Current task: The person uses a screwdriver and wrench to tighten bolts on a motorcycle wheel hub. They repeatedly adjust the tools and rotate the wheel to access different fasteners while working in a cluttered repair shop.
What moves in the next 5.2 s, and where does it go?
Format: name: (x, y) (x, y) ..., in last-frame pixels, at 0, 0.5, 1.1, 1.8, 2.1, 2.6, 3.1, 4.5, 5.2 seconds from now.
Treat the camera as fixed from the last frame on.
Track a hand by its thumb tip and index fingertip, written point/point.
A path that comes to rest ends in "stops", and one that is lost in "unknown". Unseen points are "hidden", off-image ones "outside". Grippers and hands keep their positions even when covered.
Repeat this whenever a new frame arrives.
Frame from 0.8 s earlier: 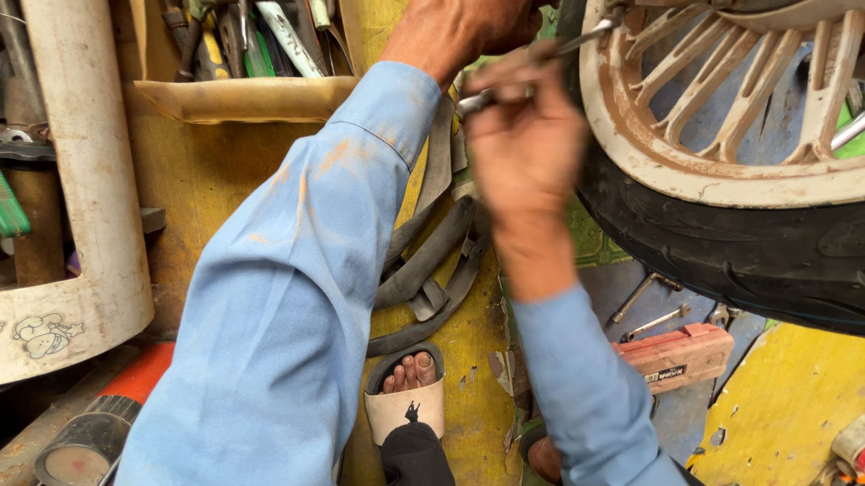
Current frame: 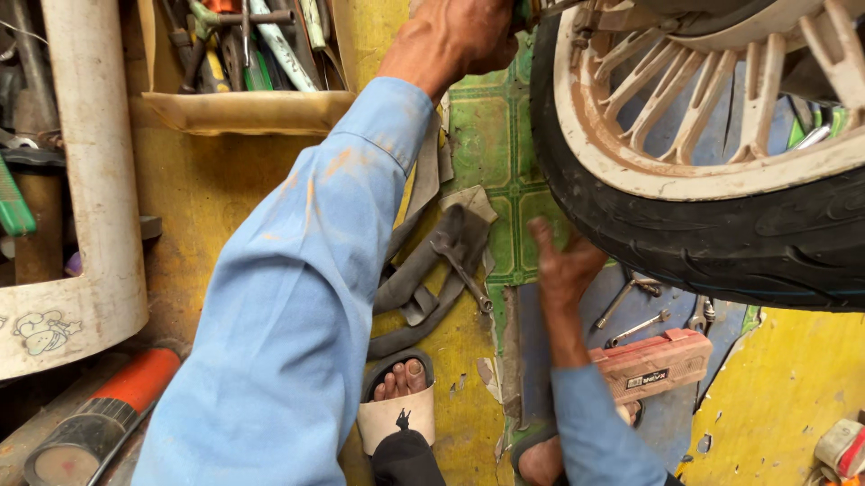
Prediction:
green and yellow handled pliers: (530, 12) (528, 8) (513, 26) (447, 136) stops
white motorcycle wheel with black tire: (723, 108) (717, 101) (722, 98) (750, 83) (745, 80) (738, 81) (759, 77) (766, 67) (773, 68)
left hand: (501, 33)/(509, 18) (494, 31)/(502, 21) (524, 61)/(504, 47) (581, 81)/(576, 86) (603, 109)/(606, 92) (610, 126)/(612, 106) (609, 113)/(609, 103) (564, 107)/(571, 107) (591, 38)/(568, 57)
right hand: (537, 221)/(603, 193) (545, 200)/(600, 178) (546, 204)/(585, 180) (603, 224)/(705, 222) (610, 228)/(745, 225) (645, 249)/(783, 250) (611, 227)/(734, 234) outside outside

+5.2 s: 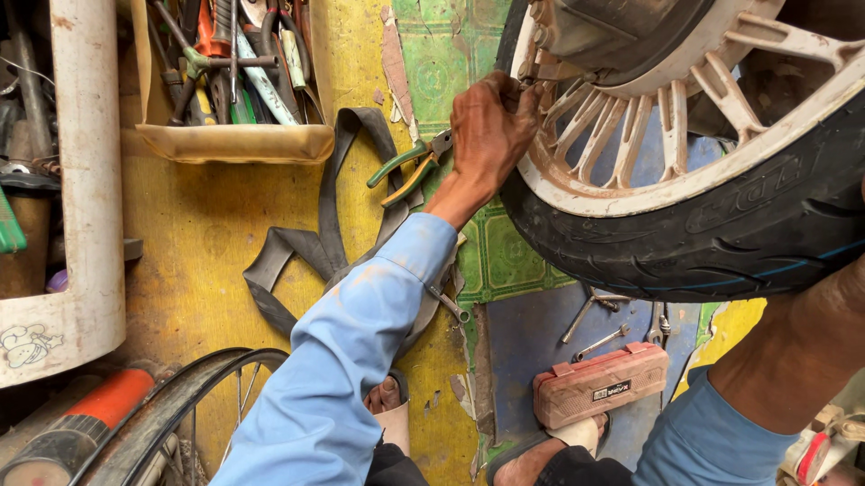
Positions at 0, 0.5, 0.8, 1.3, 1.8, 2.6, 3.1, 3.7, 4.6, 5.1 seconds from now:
silver combination wrench: (435, 293) (435, 293) (435, 293) (435, 293) (425, 285) (426, 281) (425, 282) (425, 279) (424, 282) (458, 194)
green and yellow handled pliers: (419, 163) (419, 163) (419, 163) (430, 161) (456, 95) (517, 59) (494, 62) (473, 64) (471, 73) (455, 65)
white motorcycle wheel with black tire: (683, 111) (680, 112) (671, 114) (661, 120) stops
left hand: (541, 83)/(523, 99) (518, 87)/(536, 91) (495, 87)/(503, 98) (429, 165)/(425, 159) (459, 116)/(448, 116) (475, 49)/(490, 32) unknown
right hand: (829, 221)/(834, 207) (820, 229)/(832, 212) (809, 245)/(826, 226) (663, 320)/(694, 311) (438, 302)/(446, 292) (433, 296)/(445, 290) (432, 296)/(445, 289) (434, 296)/(446, 289) (435, 300)/(445, 296) (467, 219)/(453, 200)

